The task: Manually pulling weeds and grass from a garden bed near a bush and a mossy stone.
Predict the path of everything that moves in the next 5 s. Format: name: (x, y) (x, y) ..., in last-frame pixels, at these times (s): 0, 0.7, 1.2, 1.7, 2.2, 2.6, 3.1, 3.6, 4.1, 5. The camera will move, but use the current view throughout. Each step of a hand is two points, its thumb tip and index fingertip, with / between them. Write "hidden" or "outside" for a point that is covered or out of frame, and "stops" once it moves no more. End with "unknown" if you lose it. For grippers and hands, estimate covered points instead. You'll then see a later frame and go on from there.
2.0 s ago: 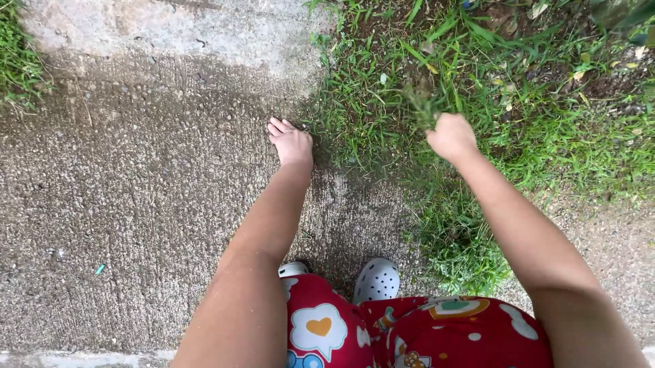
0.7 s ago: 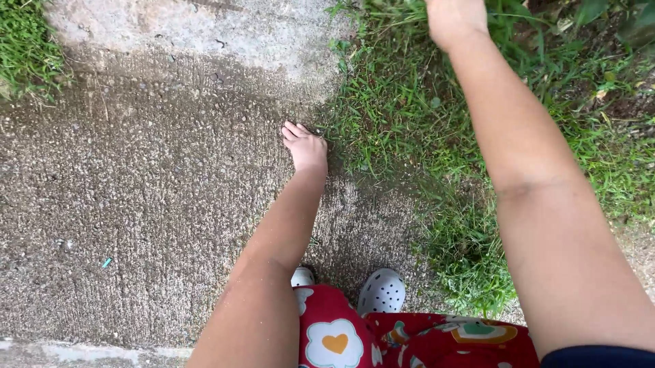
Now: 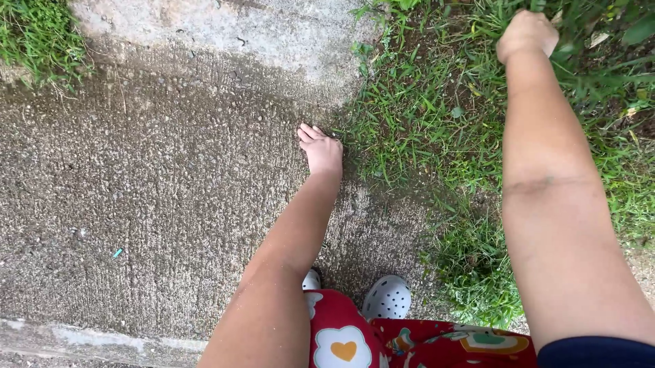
bunch of long grass and weeds: (499, 22) (467, 151) (505, 67) (479, 122) (489, 174) (481, 116) (453, 199) (452, 165) (414, 201) (437, 120)
left hand: (317, 155)/(316, 128) (325, 145)/(314, 133) stops
right hand: (510, 48)/(521, 41) (476, 185)/(478, 188) (478, 102)/(534, 66) (498, 147)/(495, 151) (482, 195)/(505, 173) (485, 137)/(499, 124) (462, 218)/(469, 222) (456, 182)/(463, 178) (435, 233)/(430, 233) (435, 128)/(437, 122)

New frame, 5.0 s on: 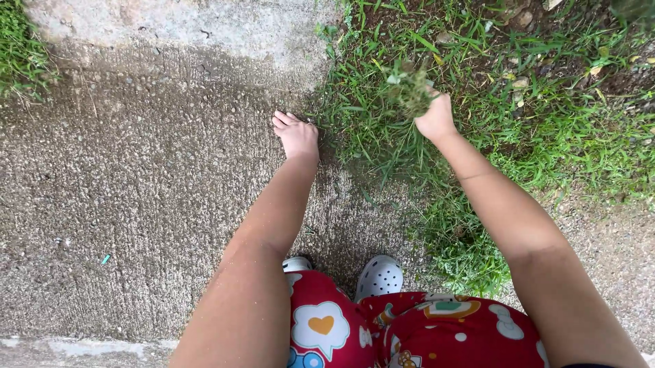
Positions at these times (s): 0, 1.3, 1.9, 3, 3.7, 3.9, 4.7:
bunch of long grass and weeds: (408, 94) (363, 122) (486, 176) hidden hidden hidden hidden
left hand: (304, 128)/(289, 118) (303, 127)/(289, 116) (303, 132)/(287, 123) (423, 168)/(413, 162) unknown
right hand: (407, 103)/(408, 97) (367, 131)/(369, 131) (459, 184)/(467, 185) (652, 295)/(637, 283) outside unknown

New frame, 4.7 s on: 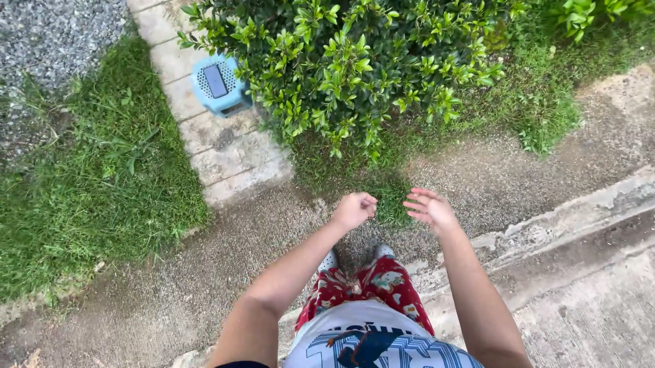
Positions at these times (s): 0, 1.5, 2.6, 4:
left hand: (374, 208)/(376, 205) (628, 51)/(627, 50) outside (498, 15)/(495, 17)
right hand: (417, 196)/(413, 191) outside outside (514, 19)/(515, 18)

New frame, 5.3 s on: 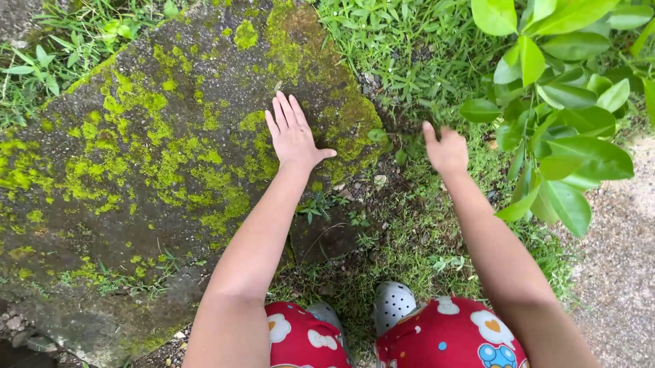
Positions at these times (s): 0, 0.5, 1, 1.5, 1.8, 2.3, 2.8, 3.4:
small bunch of leafy weeds: (418, 138) (399, 142) (409, 155) (556, 244) (571, 269) (572, 251) hidden hidden
right hand: (418, 123)/(433, 135) (391, 138)/(400, 138) (410, 145)/(412, 157) (552, 247)/(549, 254) (540, 276)/(591, 296) (460, 163)/(464, 155) (445, 137)/(486, 136) (436, 148)/(442, 167)

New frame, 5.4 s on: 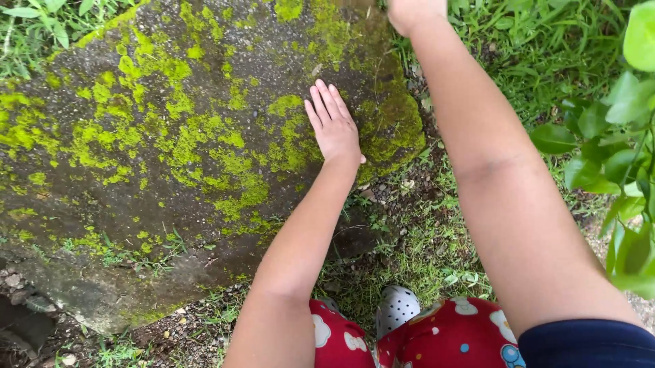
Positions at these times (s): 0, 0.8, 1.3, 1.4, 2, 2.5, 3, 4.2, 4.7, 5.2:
weed clump with soil-covered roots: hidden outside outside (433, 0) (451, 47) (597, 300) (591, 303) hidden hidden hidden
handful of green grass and weeds: hidden hidden hidden hidden hidden hidden hidden (456, 173) (488, 99) (482, 114)
left hand: (361, 161)/(332, 89) (359, 161)/(331, 87) (360, 162)/(331, 87) (360, 162)/(330, 87) (362, 159)/(332, 85) (351, 163)/(344, 92) (419, 145)/(398, 91) (397, 152)/(391, 113) stops
right hand: outside/(398, 3) (407, 25)/(408, 36) (416, 5)/outside (395, 39)/outside (447, 73)/(455, 66) (576, 303)/(587, 309) (555, 302)/(563, 297) (445, 179)/(451, 195) (492, 131)/(474, 116) (475, 132)/(477, 132)

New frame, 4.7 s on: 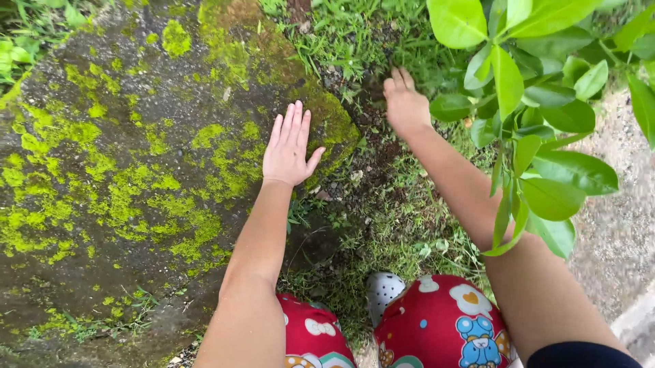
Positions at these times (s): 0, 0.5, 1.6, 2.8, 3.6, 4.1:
handful of green grass and weeds: (397, 74) (402, 88) outside outside outside outside
right hand: (409, 102)/(391, 92) (401, 106)/(404, 105) (335, 18)/(335, 4) (348, 14)/outside outside outside/(394, 1)

